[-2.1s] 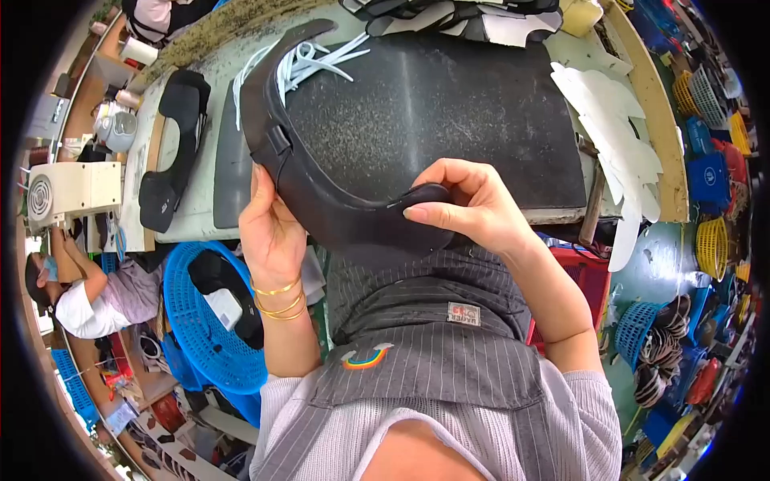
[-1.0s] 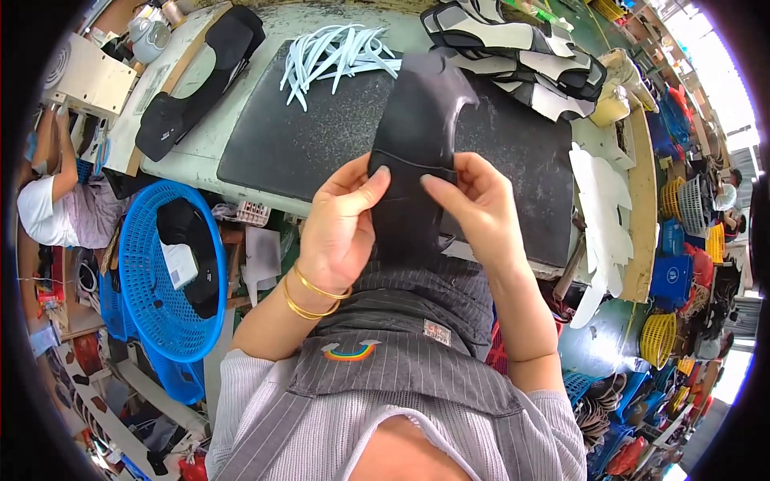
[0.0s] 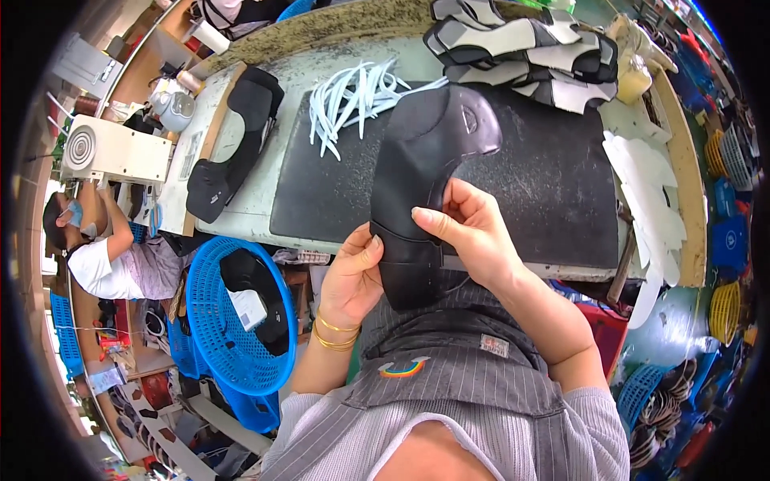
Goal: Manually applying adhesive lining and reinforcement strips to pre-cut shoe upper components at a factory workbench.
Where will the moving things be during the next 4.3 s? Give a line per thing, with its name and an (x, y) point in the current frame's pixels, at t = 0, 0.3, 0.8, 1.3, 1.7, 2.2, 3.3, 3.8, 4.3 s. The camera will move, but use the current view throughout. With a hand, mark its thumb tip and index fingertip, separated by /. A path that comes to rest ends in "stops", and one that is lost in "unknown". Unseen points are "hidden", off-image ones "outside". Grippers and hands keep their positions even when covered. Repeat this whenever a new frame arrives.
black shoe upper: (407, 216) (409, 231) (415, 247) (211, 115) (242, 157) stops
black shoe upper with pale inside: hidden hidden hidden hidden (516, 41) (508, 82) (480, 219) stops
white adhesive lining piece: hidden hidden hidden hidden hidden hidden (623, 196) (625, 180) (690, 201)
left hand: (376, 243)/(385, 215) (378, 245)/(389, 221) (384, 238)/(397, 220) (203, 150)/(187, 133) (349, 96)/(346, 85) (493, 88)/(495, 66) (605, 172)/(609, 139) (606, 170)/(602, 161) (602, 201)/(602, 189)
right hand: (413, 205)/(428, 214) (405, 224)/(430, 220) (455, 181)/(437, 206) (507, 177)/(489, 190) (562, 75)/(563, 66) (535, 114)/(542, 67) (614, 172)/(622, 160) (621, 191)/(624, 190) (700, 208)/(693, 192)

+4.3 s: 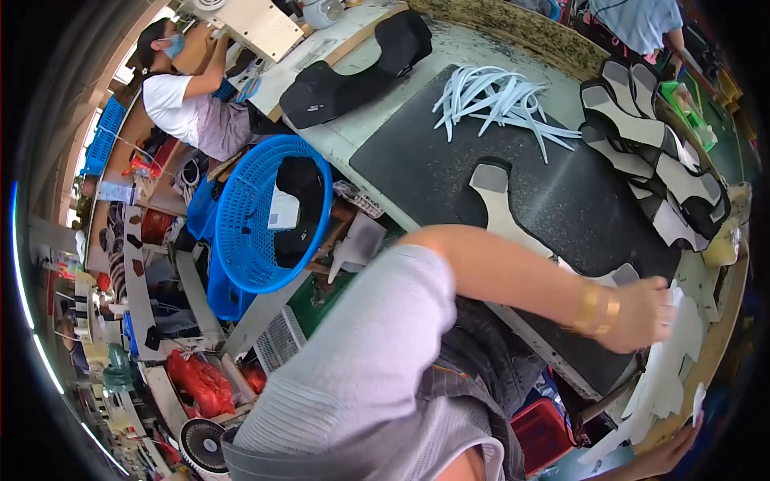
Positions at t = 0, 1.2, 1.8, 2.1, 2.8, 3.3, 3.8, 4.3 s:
black shoe upper with pale inside: (535, 247) (520, 270) (530, 268) (537, 257) (528, 265) (517, 287) (525, 282) (538, 299)
white adhesive lining piece: (698, 403) (521, 262) (531, 261) (542, 248) (535, 257) (521, 284) (530, 281) (544, 305)
light blue reinforcement strip: hidden hidden hidden hidden hidden hidden (613, 174) (524, 292)
left hand: (639, 338)/(647, 328) (487, 249)/(507, 239) (500, 273)/(547, 246) (510, 249)/(546, 234) (510, 249)/(537, 243) (483, 289)/(510, 277) (493, 302)/(513, 291) (468, 281)/(484, 257)
right hand: (699, 415)/(705, 397) (542, 285)/(553, 261) (527, 294)/(552, 254) (540, 277)/(558, 245) (540, 287)/(553, 259) (551, 265)/(556, 264) (639, 197)/(636, 185) (490, 262)/(497, 255)

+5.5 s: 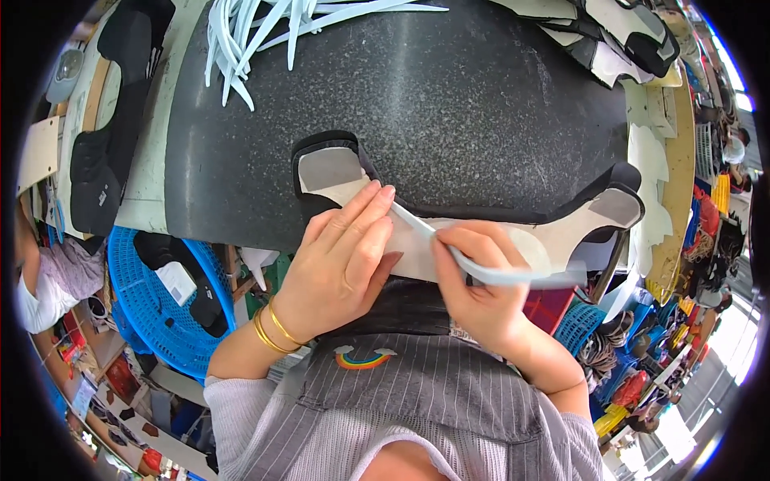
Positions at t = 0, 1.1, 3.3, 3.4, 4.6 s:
black shoe upper with pale inside: (439, 247) (478, 246) (480, 253) (472, 248) (451, 240)
white adhesive lining piece: (421, 255) (421, 255) (467, 251) (456, 246) hidden
light blue reinforcement strip: (475, 269) (468, 216) hidden hidden hidden
left hand: (383, 255)/(391, 218) (482, 312)/(465, 224) (430, 294)/(459, 279) (427, 292)/(453, 275) (409, 244)/(417, 223)
right hand: (436, 247)/(443, 236) (510, 229)/(519, 218) (520, 185)/(490, 158) (500, 212)/(475, 174) (479, 255)/(475, 236)

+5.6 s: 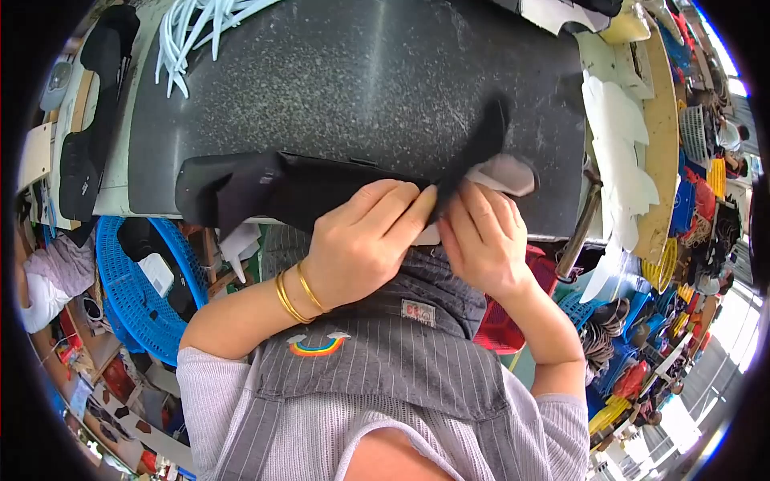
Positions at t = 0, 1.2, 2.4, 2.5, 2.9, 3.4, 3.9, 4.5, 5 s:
black shoe upper with pale inside: (349, 192) (363, 208) (360, 200) (367, 192) (399, 174) (358, 175) (383, 189) (381, 195) (376, 192)
white adhesive lining piece: hidden hidden hidden hidden hidden (319, 205) (292, 204) hidden hidden
left hand: (406, 227)/(412, 206) (452, 233)/(473, 195) (430, 246)/(450, 212) (383, 254)/(405, 229) (350, 271)/(357, 255) (285, 199)/(288, 165) (274, 199)/(280, 172) (263, 198)/(273, 168) (238, 121)/(253, 127)
right hand: (448, 225)/(449, 201) (490, 166)/(500, 153) (462, 237)/(462, 183) (447, 259)/(440, 201) (340, 276)/(338, 193) (343, 193)/(345, 177) (322, 212)/(311, 174) (321, 206)/(298, 174) (301, 223)/(279, 159)

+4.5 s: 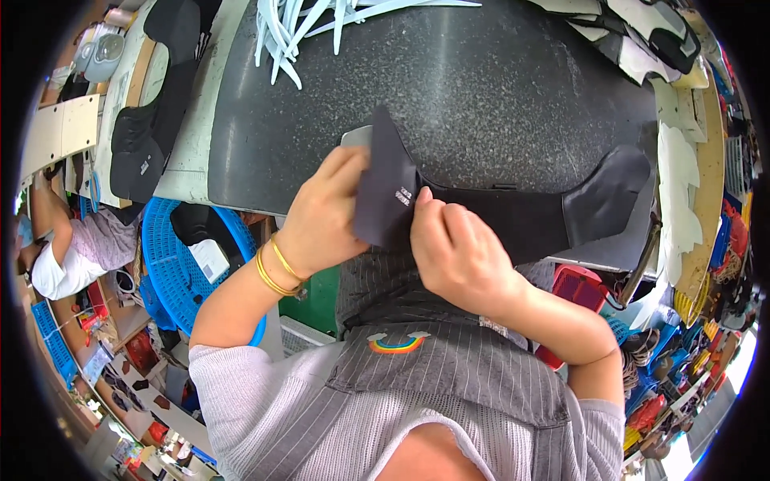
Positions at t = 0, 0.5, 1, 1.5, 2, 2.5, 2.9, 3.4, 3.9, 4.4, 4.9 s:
black shoe upper with pale inside: (499, 220) (495, 216) (492, 213) (489, 212) (497, 222) (496, 213) (467, 210) (489, 222) (510, 226) (466, 272) hidden
left hand: (375, 207)/(394, 179) (366, 127)/(379, 135) (397, 152)/(373, 141) (391, 157)/(384, 142) (377, 141)/(366, 91) (383, 117)/(374, 80) (418, 249)/(422, 180) (453, 257)/(480, 223) (467, 242)/(501, 218) (422, 274)/(447, 234) (85, 127)/(73, 129)
right hand: (437, 222)/(422, 190) (410, 235)/(400, 171) unknown

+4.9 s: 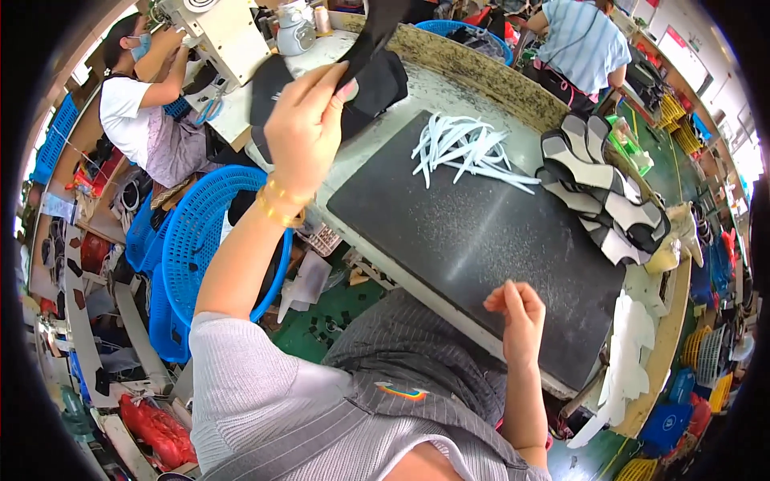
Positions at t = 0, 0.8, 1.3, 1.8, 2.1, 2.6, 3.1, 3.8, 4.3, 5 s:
stack of black shoe uppers: (365, 102) (277, 152) (235, 220) (284, 201) stops
black shoe upper with pale inside: (602, 186) (602, 186) (602, 186) (602, 186) (602, 186) (586, 261) (503, 298) (503, 298) (484, 315) (486, 310)
light blue reinforcement strip: hidden hidden hidden hidden hidden hidden hidden (632, 277) (516, 332) (473, 322)
left hand: (356, 94)/(345, 83) (340, 128)/(327, 106) (242, 232)/(247, 236) (251, 210)/(239, 214) (514, 184)/(516, 174) (557, 271)/(570, 231) (484, 159)/(482, 140) (486, 240)/(510, 204) (459, 322)/(475, 302) (443, 316)/(457, 284)
right hand: (507, 285)/(495, 294) (514, 315)/(509, 325) (515, 312)/(510, 321) (582, 270)/(587, 269) (614, 186)/(618, 168) (578, 290)/(612, 261) (509, 148)/(504, 141) (631, 271)/(631, 267) (500, 309)/(509, 303) (464, 294)/(474, 293)

